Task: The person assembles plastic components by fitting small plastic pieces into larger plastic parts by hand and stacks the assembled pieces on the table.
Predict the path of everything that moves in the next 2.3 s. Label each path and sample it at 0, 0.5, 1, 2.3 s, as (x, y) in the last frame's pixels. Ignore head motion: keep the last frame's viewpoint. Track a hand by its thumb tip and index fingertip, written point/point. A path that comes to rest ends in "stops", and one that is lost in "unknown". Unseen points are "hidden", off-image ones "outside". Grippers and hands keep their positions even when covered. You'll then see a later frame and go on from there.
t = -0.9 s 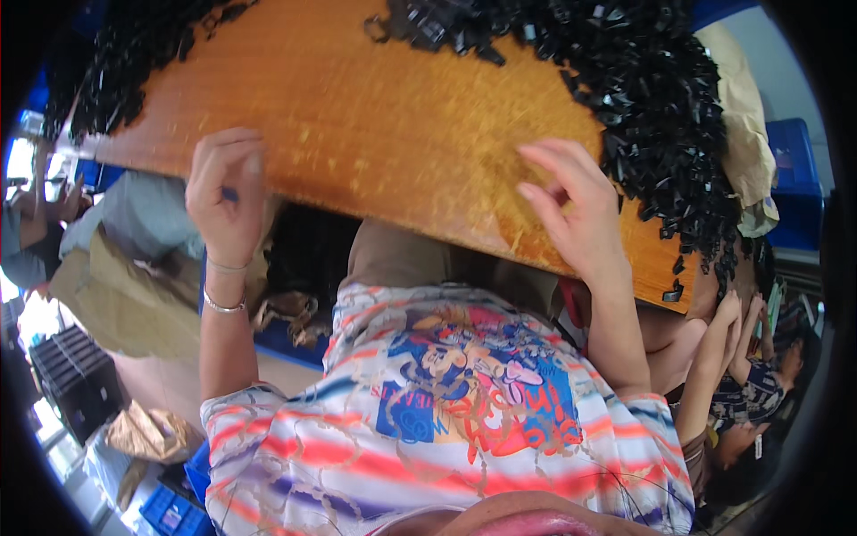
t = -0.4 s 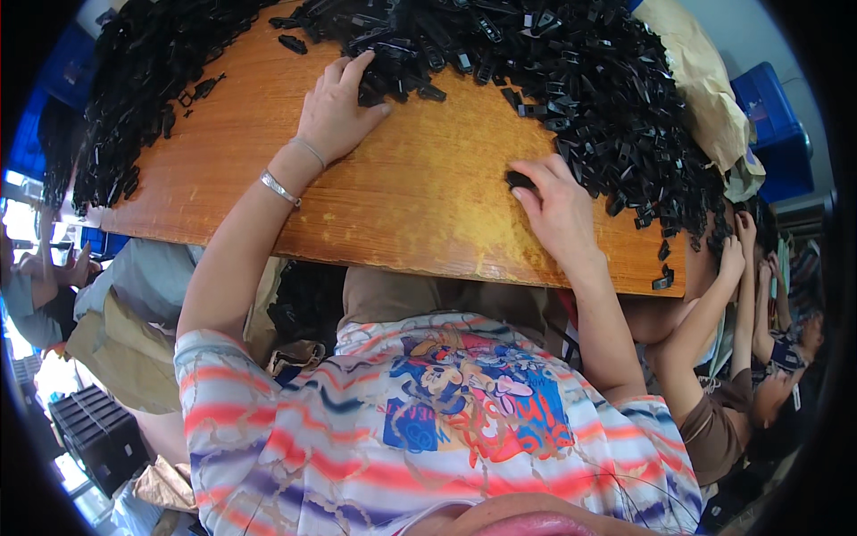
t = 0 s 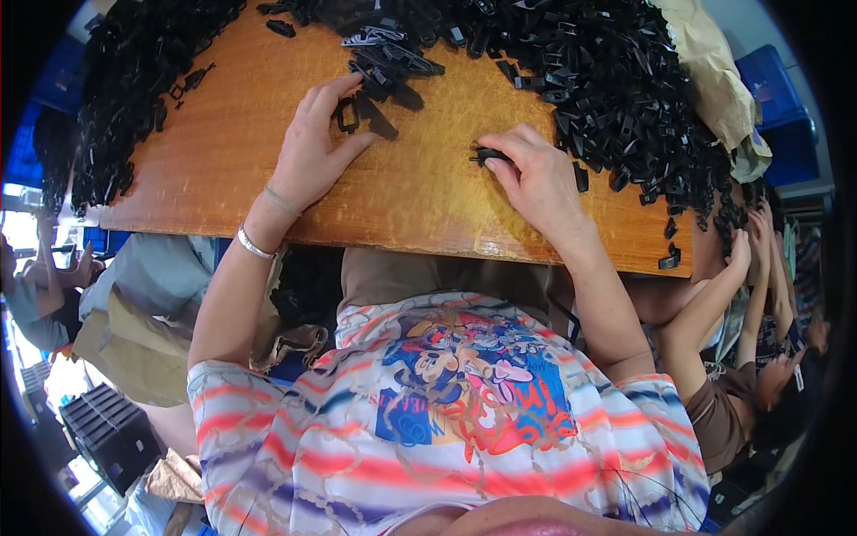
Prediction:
small black plastic clip piece: (490, 155) (504, 160) (493, 142) (394, 153)
long black plastic part: (379, 122) (379, 122) (379, 126) (366, 162)
black plastic open-frame piece: (348, 114) (303, 103) hidden (336, 169)
left hand: (368, 136)/(359, 75) (295, 109)/(295, 88) (365, 131)/(376, 107) (351, 173)/(345, 159)
right hand: (491, 165)/(486, 149) (498, 169)/(509, 155) (480, 162)/(484, 134) (391, 171)/(393, 148)

